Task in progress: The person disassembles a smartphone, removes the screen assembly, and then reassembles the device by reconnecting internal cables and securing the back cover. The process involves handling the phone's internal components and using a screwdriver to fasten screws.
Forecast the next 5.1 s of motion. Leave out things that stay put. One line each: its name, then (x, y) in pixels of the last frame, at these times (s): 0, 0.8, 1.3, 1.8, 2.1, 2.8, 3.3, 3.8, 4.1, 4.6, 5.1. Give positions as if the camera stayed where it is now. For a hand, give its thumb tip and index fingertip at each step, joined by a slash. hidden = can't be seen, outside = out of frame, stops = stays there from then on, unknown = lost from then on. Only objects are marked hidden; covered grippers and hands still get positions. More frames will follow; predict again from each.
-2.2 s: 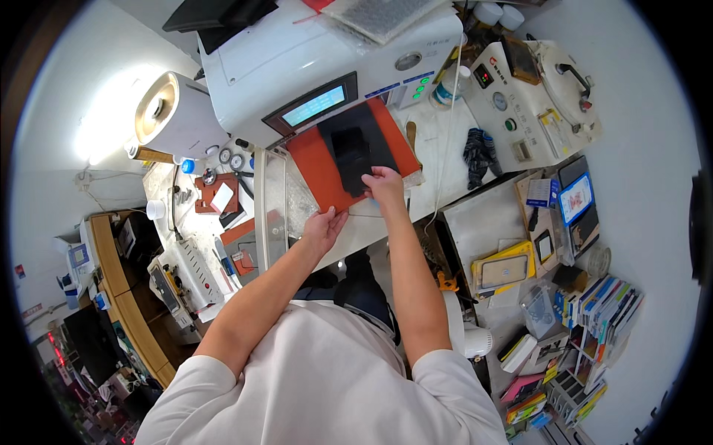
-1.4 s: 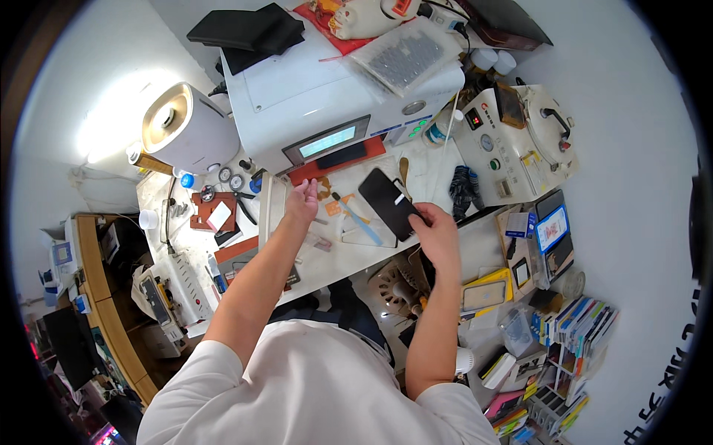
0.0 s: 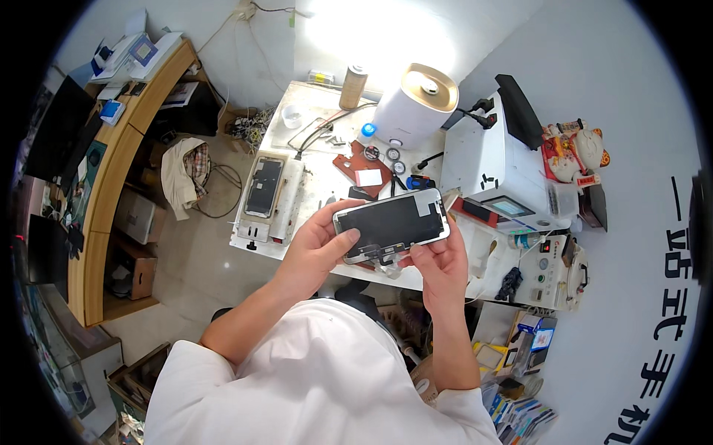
phone screen assembly: (392, 226) (366, 228) (348, 251) (303, 279) (287, 295) (151, 259) (121, 249) (114, 244) (112, 245) (115, 240) (126, 248)
left hand: (357, 234)/(362, 204) (339, 253)/(334, 206) (352, 274)/(346, 239) (334, 287)/(282, 242) (319, 299)/(250, 249) (163, 264)/(135, 239) (126, 254)/(109, 235) (120, 248)/(101, 233) (118, 248)/(96, 234) (121, 247)/(99, 232) (128, 259)/(119, 237)
right hand: (415, 247)/(436, 208) (386, 241)/(415, 186) (387, 247)/(381, 198) (353, 299)/(350, 285) (336, 315)/(337, 302) (185, 270)/(185, 257) (149, 251)/(148, 240) (150, 243)/(143, 229) (148, 240)/(142, 228) (152, 235)/(144, 225) (158, 227)/(144, 219)

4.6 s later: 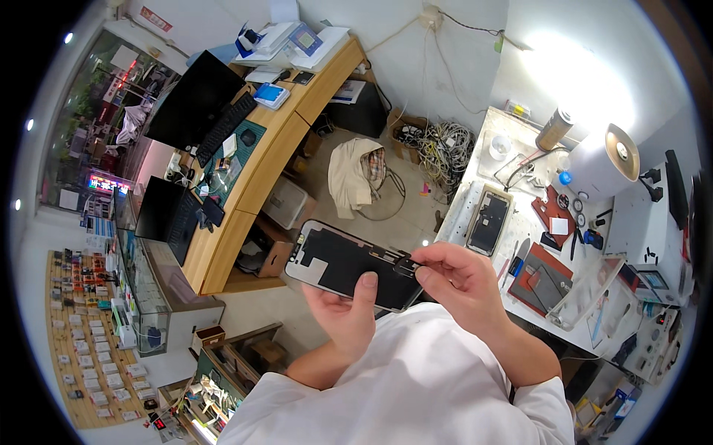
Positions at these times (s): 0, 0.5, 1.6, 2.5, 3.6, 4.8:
phone screen assembly: (355, 266) (372, 278) (361, 293) (364, 306) (358, 271) (380, 275)
left hand: (365, 275)/(321, 247) (369, 290)/(351, 258) (369, 294)/(358, 278) (376, 301)/(370, 292) (343, 272)/(337, 254) (388, 287)/(378, 236)
right hand: (421, 273)/(412, 259) (435, 266)/(424, 256) (400, 271)/(393, 252) (393, 286)/(395, 273) (410, 272)/(399, 254) (423, 287)/(422, 279)

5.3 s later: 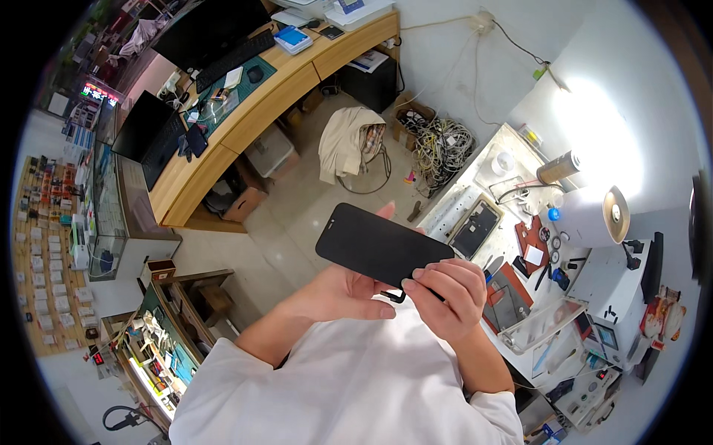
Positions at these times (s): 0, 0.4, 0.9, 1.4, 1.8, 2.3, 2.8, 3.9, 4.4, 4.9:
phone screen assembly: (382, 249) (396, 239) (437, 254) (465, 266) (372, 261) (235, 213) (216, 191) (201, 271) (208, 318) (208, 324)
clear laminating machine door: (543, 325) (543, 325) (551, 325) (565, 346) (565, 346) hidden hidden hidden hidden hidden
left hand: (393, 312)/(391, 208) (391, 257)/(393, 204) (433, 264)/(441, 243) (461, 278)/(467, 262) (358, 267)/(373, 245) (223, 224)/(229, 211) (212, 199)/(213, 194) (204, 276)/(202, 272) (210, 318)/(207, 320) (211, 325)/(208, 325)
right hand: (410, 285)/(409, 284) (418, 283)/(414, 277) (519, 344)/(547, 347) (536, 322)/(550, 312) (403, 257)/(381, 255) (241, 224)/(242, 219) (380, 308)/(393, 296) (299, 260)/(303, 247) (283, 274)/(283, 263) (285, 268)/(288, 257)

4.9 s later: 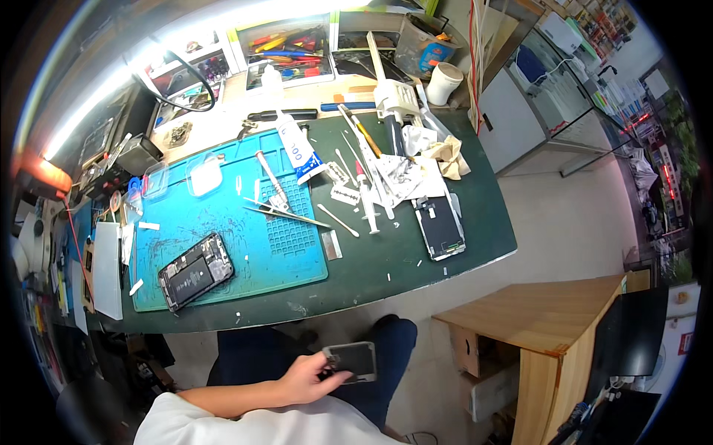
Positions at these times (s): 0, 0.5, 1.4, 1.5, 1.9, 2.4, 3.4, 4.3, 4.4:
phone screen assembly: (349, 363) (290, 379) (200, 202) (198, 203) (185, 231) (193, 236) (186, 242) stops
open phone body with exposed battery: (196, 271) (196, 271) (186, 268) (181, 264) (173, 267) stops
left hand: (345, 377)/(348, 360) (288, 395)/(291, 369) (193, 301)/(168, 240) (187, 292)/(163, 230) (165, 262)/(148, 230) (163, 258)/(154, 238) (162, 251)/(158, 230) (165, 251)/(166, 232) (165, 251)/(166, 233)
right hand: (365, 385)/(376, 382) (407, 362)/(406, 356) (211, 188)/(212, 174) (209, 191)/(211, 180) (202, 212)/(202, 205) (210, 220)/(209, 217) (188, 233)/(190, 223) (184, 212)/(194, 225) (184, 213)/(193, 224)

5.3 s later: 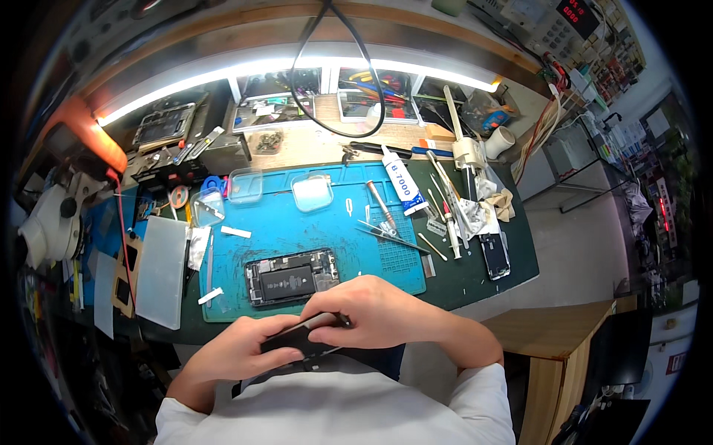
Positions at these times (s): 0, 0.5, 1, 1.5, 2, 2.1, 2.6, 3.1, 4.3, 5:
phone screen assembly: (306, 337) (295, 340) (292, 354) (294, 357) (294, 316) (309, 302) (394, 287) (325, 352) (324, 382) (319, 382)
left hand: (297, 354)/(308, 320) (282, 345)/(301, 328) (284, 363)/(301, 351) (289, 368)/(306, 349) (99, 290)/(94, 278) (74, 279)/(65, 278) (70, 260)/(56, 263) (222, 369)/(233, 347) (330, 396)/(329, 364) (324, 390)/(319, 375)
right hand: (321, 336)/(313, 319) (339, 318)/(328, 303) (322, 334)/(325, 339) (317, 333)/(318, 340) (309, 288)/(314, 297) (327, 274)/(331, 281) (427, 273)/(424, 270) (365, 334)/(358, 339) (346, 383)/(339, 368) (349, 374)/(340, 363)

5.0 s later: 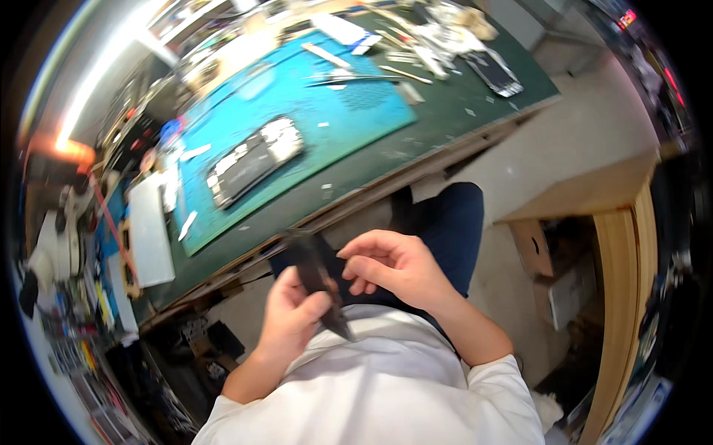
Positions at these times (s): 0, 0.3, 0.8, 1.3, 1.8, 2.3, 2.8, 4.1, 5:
phone screen assembly: (317, 285) (284, 229) (303, 112) (331, 114) (320, 125) (310, 136) (301, 146) (425, 242) (395, 283)
small cardboard scrap box: hidden hidden (435, 144) (429, 162) (428, 181) stops
thin phone bezel frame: hidden hidden hidden hidden hidden hidden hidden (477, 225) (471, 241)
left hand: (322, 292)/(320, 277) (277, 204)/(268, 178) (288, 97)/(322, 88) (302, 105)/(335, 95) (293, 106)/(322, 95) (337, 85)/(366, 80) (287, 137)/(322, 123) (430, 259)/(428, 228) (400, 297)/(404, 262)
right hand: (354, 263)/(344, 255) (392, 220)/(389, 224) (387, 152)/(385, 153) (379, 180)/(378, 178) (395, 191)/(395, 192) (396, 165)/(400, 160) (426, 170)/(428, 165) (497, 226)/(493, 223) (465, 268)/(460, 251)

